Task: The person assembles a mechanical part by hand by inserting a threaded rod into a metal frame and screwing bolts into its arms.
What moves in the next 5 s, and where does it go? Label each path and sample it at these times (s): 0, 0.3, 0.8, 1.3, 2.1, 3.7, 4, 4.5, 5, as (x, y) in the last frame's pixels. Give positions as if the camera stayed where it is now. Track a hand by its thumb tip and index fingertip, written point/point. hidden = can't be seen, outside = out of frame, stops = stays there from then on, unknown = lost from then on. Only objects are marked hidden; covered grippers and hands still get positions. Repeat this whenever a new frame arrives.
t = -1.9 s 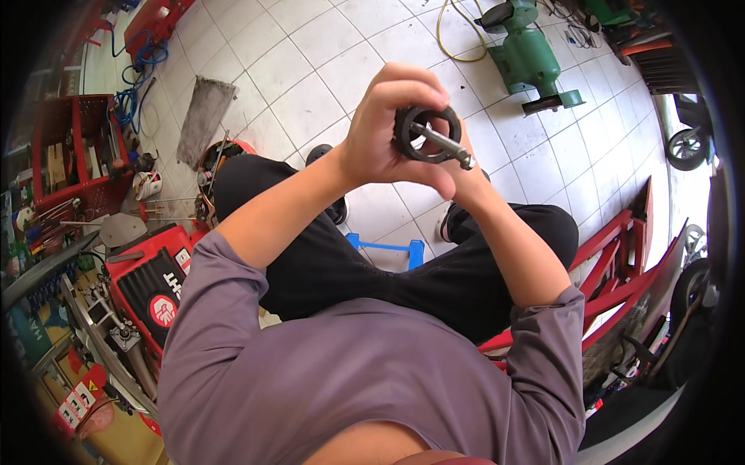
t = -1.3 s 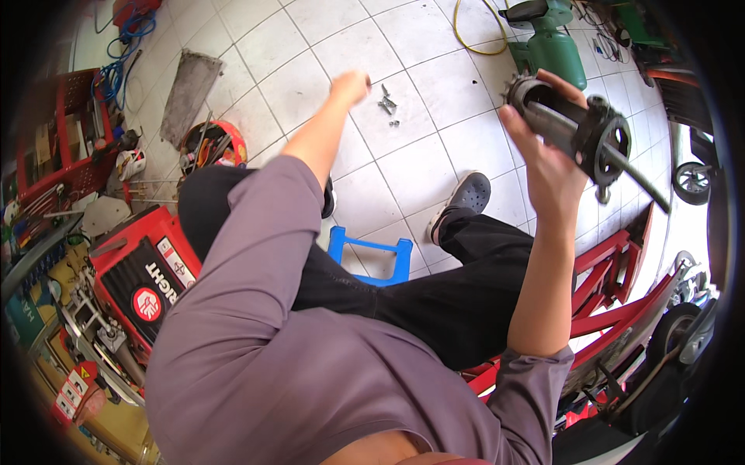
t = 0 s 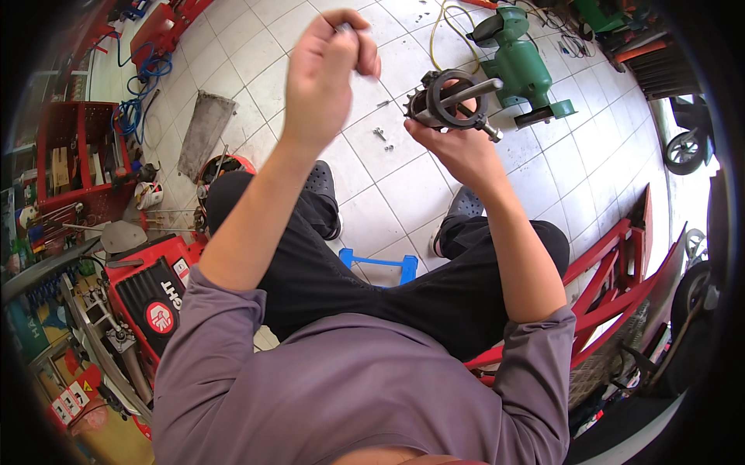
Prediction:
dark cylindrical metal frame with sprocket: (446, 101) (440, 120) (443, 125) (443, 130) (440, 126) (434, 123) (434, 123) (438, 117) (434, 125)
silver hex bolt: (346, 30) (394, 114) (360, 67) (384, 88) (382, 88) (383, 88) (385, 89) (386, 81) (382, 93)
silver hex bolt: (491, 133) (478, 147) (485, 157) (483, 162) (478, 157) (472, 152) (472, 153) (477, 149) (471, 154)
long threaded steel rod: (468, 93) (445, 118) (460, 135) (466, 144) (455, 134) (442, 128) (441, 129) (446, 115) (438, 130)
left hand: (349, 36)/(369, 26) (410, 147)/(442, 98) (348, 67)/(359, 41) (374, 90)/(385, 61) (356, 84)/(373, 40) (352, 69)/(375, 72) (357, 76)/(375, 71) (346, 78)/(378, 73) (351, 77)/(371, 82)
right hand: (410, 126)/(425, 102) (407, 141)/(419, 107) (406, 140)/(422, 104) (397, 136)/(417, 100) (402, 141)/(421, 102) (404, 143)/(418, 112) (405, 142)/(418, 112) (404, 140)/(419, 111) (409, 134)/(423, 105)

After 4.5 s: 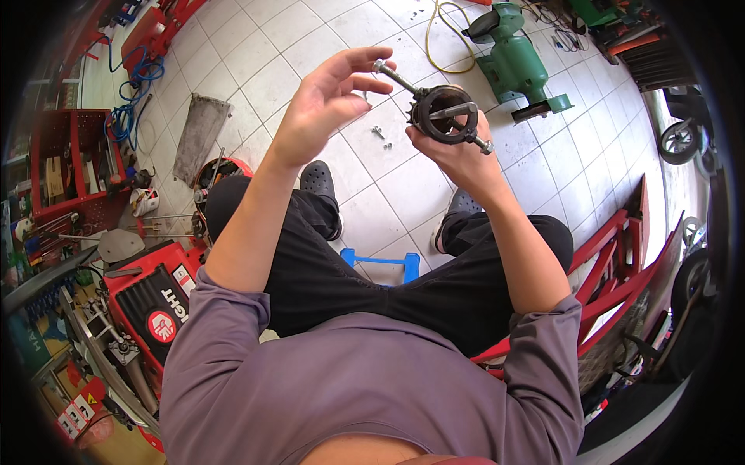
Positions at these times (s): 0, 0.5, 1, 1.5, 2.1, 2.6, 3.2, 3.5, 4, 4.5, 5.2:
dark cylindrical metal frame with sprocket: (443, 114) (439, 122) (444, 122) (443, 124) (456, 117) (448, 120) (447, 113) (446, 120) (463, 121) (383, 103) (390, 123)
silver hex bolt: (396, 78) (392, 90) (395, 90) (392, 95) (406, 84) (393, 98) (394, 91) (395, 96) (427, 67) (377, 48) (448, 130)
silver hex bolt: (483, 145) (478, 150) (482, 151) (481, 155) (494, 147) (492, 141) (492, 136) (488, 144) (489, 164) (361, 148) (341, 126)
long threaded steel rod: (452, 112) (444, 127) (447, 128) (443, 138) (459, 123) (449, 126) (453, 113) (445, 127) (468, 136) (347, 108) (388, 119)
left hand: (354, 75)/(386, 70) (358, 74)/(378, 79) (364, 67)/(386, 83) (363, 77)/(384, 80) (359, 76)/(388, 86) (368, 77)/(387, 89) (369, 76)/(390, 87) (373, 83)/(392, 90) (435, 160)/(429, 92) (434, 116)/(387, 60) (414, 141)/(410, 123)
right hand: (410, 138)/(424, 108) (415, 131)/(428, 102) (421, 130)/(435, 95) (430, 133)/(441, 88) (436, 132)/(447, 87) (430, 139)/(442, 97) (429, 143)/(439, 104) (429, 139)/(441, 99) (430, 114)/(455, 78) (407, 128)/(423, 74) (457, 150)/(462, 113)

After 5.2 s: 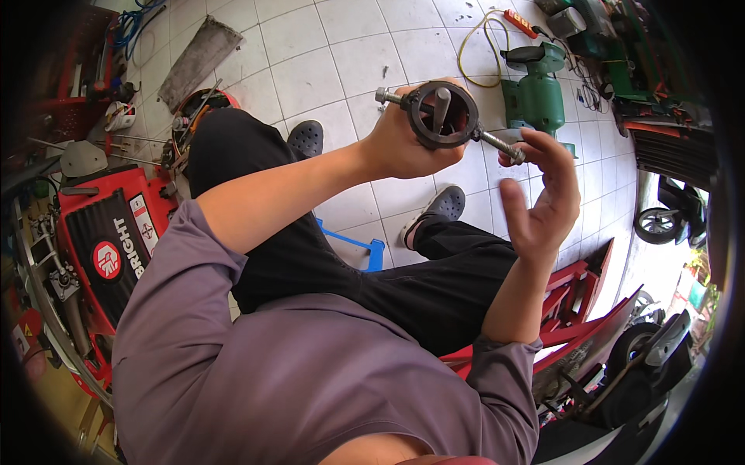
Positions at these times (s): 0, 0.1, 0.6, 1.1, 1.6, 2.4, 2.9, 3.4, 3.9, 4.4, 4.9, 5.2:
dark cylindrical metal frame with sprocket: (441, 114) (442, 113) (446, 111) (447, 119) (448, 123) stops
silver hex bolt: (502, 145) (502, 143) (502, 140) (504, 151) (505, 156) (505, 161) (503, 159) (502, 152) (505, 160) stops
long threaded steel rod: (440, 109) (439, 107) (456, 93) (454, 105) (457, 112) (461, 118) (459, 118) (460, 111) (465, 118) stops
left hand: (456, 140)/(462, 122) (456, 138)/(461, 122) (465, 142)/(459, 127) (463, 156)/(460, 128) (451, 150)/(459, 134) (454, 157)/(463, 137) (453, 155)/(461, 139) (454, 154)/(462, 136) (460, 157)/(463, 136) (454, 156)/(462, 138) stops
right hand: (500, 167)/(523, 137) (500, 166)/(525, 136) (507, 151)/(517, 134) (507, 160)/(516, 153) (511, 168)/(521, 154) (510, 169)/(513, 155) (506, 169)/(517, 154) (493, 178)/(517, 150) (499, 171)/(523, 145) (505, 169)/(516, 153) (509, 166)/(512, 155) (498, 176)/(515, 152)

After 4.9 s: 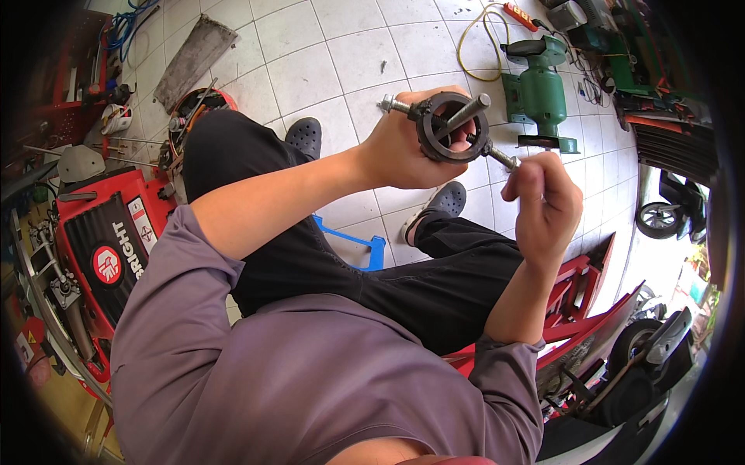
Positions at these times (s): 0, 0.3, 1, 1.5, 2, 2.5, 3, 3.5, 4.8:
long threaded steel rod: (463, 115) (464, 116) (466, 122) (469, 119) (466, 117) (464, 117) (463, 120) (462, 114) (469, 130)
left hand: (455, 156)/(467, 136) (455, 157)/(467, 137) (472, 161)/(469, 137) (460, 157)/(470, 137) stops
right hand: (513, 168)/(516, 156) (502, 178)/(520, 153) (504, 177)/(522, 154) (505, 169)/(512, 158) (504, 166)/(508, 156) (502, 167)/(512, 153) (497, 176)/(512, 156) (501, 169)/(506, 165) (494, 170)/(508, 152)

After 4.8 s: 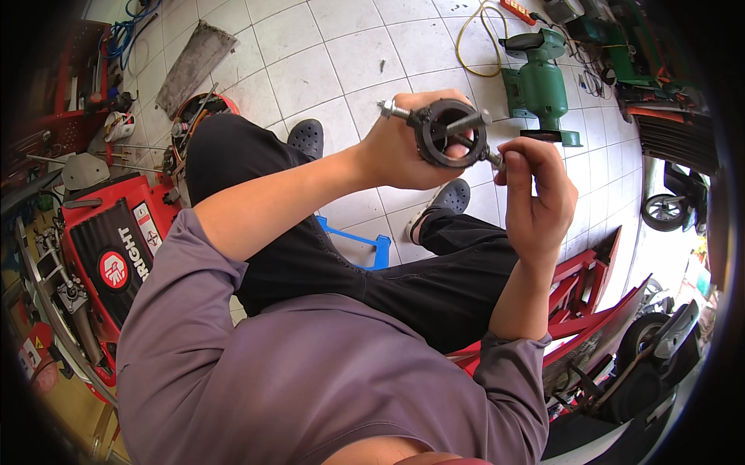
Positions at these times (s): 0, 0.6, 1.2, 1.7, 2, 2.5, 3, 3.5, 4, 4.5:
dark cylindrical metal frame with sprocket: (448, 133) (448, 139) (471, 155) (472, 156) (449, 110) (451, 104) (450, 125) (452, 136) (448, 133) (451, 128)
silver hex bolt: (496, 160) (499, 165) (503, 199) (499, 203) (491, 156) (494, 147) (493, 170) (492, 184) (489, 182) (488, 179)
silver hex bolt: (395, 110) (389, 116) (428, 104) (430, 103) (400, 68) (404, 64) (396, 76) (400, 84) (398, 81) (400, 74)
long threaded steel rod: (464, 124) (462, 139) (476, 166) (482, 161) (458, 102) (461, 95) (464, 136) (466, 155) (461, 149) (463, 143)
left hand: (457, 156)/(461, 139) (476, 166)/(466, 126) (475, 164)/(466, 124) (472, 182)/(469, 136) (454, 126)/(456, 100) (453, 121)/(459, 93) (451, 132)/(456, 113) (458, 137)/(458, 118) (454, 137)/(455, 117) (457, 139)/(451, 108)
right hand: (492, 163)/(505, 145) (460, 180)/(491, 147) (444, 169)/(503, 127) (425, 173)/(506, 129) (478, 158)/(497, 159) (473, 150)/(489, 148) (459, 167)/(494, 152) stops

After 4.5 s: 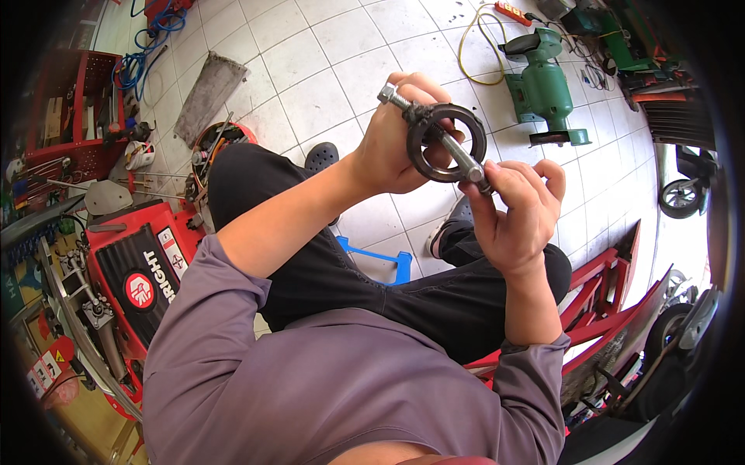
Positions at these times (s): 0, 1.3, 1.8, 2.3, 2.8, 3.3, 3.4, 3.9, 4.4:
dark cylindrical metal frame with sprocket: (446, 142) (484, 158) (457, 131) (449, 124) (464, 119) (462, 130) (457, 127) (418, 84) (422, 81)
silver hex bolt: (484, 186) (525, 190) (490, 165) (492, 139) (502, 132) (492, 125) (482, 92) (411, 36) (424, 31)
silver hex bolt: (393, 96) (451, 132) (432, 103) (425, 92) (433, 88) (429, 91) (433, 95) (386, 77) (379, 62)
long threaded steel rod: (459, 155) (510, 159) (473, 134) (473, 96) (476, 95) (457, 98) (456, 101) (412, 76) (416, 72)
left hand: (453, 151)/(444, 123) (459, 123)/(442, 131) (430, 87)/(421, 110) (417, 73)/(412, 105) (424, 76)/(428, 96) (484, 163)/(479, 155) (476, 146)/(476, 149) (439, 86)/(449, 99) (452, 98)/(457, 99)
right hand: (456, 181)/(488, 165) (459, 177)/(506, 121) (471, 161)/(507, 122) (484, 138)/(491, 144) (513, 126)/(498, 150) (508, 114)/(488, 138) (510, 114)/(496, 129) (445, 142)/(450, 136) (448, 140)/(443, 143)

